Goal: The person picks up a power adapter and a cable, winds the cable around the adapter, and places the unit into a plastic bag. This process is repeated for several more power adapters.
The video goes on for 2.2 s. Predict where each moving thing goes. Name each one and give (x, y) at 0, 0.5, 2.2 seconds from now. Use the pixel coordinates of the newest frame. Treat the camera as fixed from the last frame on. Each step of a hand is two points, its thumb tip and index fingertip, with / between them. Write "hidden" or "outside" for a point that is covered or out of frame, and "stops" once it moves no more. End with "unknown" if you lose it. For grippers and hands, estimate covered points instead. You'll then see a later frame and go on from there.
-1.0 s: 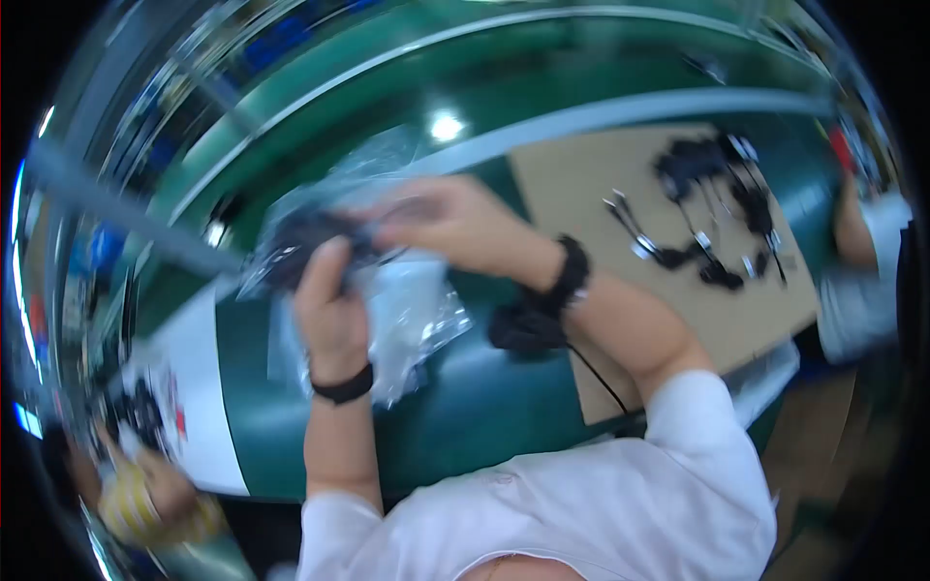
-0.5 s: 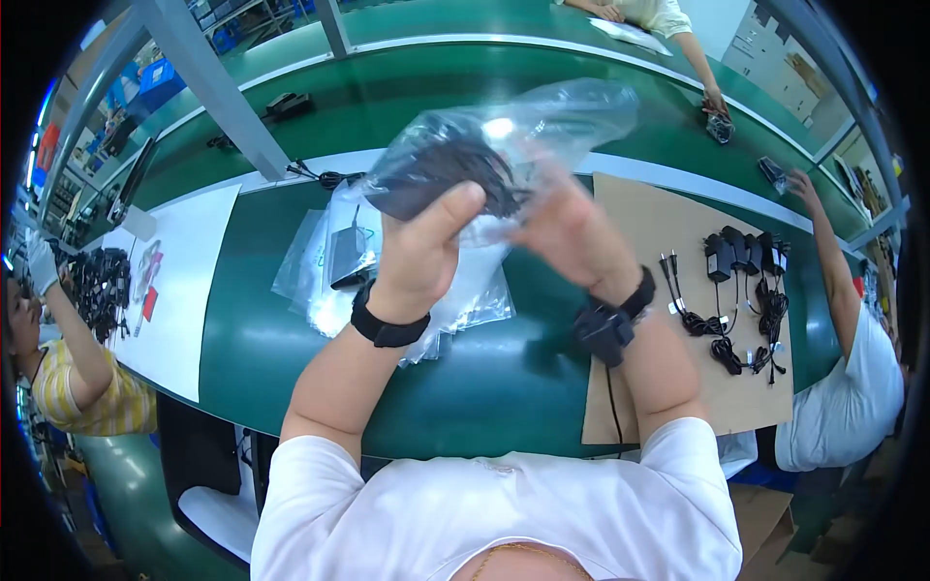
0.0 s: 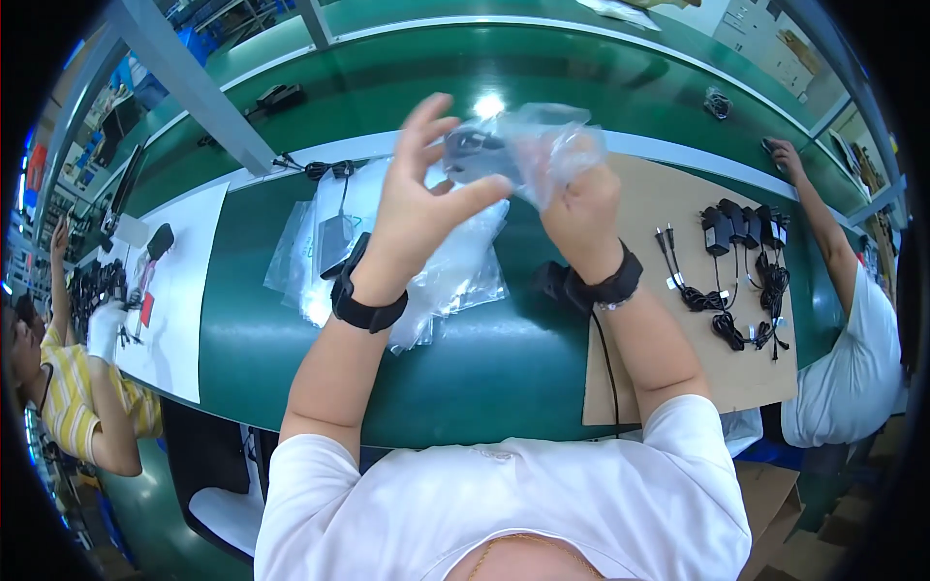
black power adapter with cable: (482, 154) (482, 176) (528, 74)
clear plastic bag: (523, 150) (485, 152) (528, 74)
left hand: (492, 180)/(444, 119) (461, 146)/(470, 164) unknown
right hand: (539, 153)/(530, 148) (519, 152)/(502, 162) (626, 152)/(601, 123)

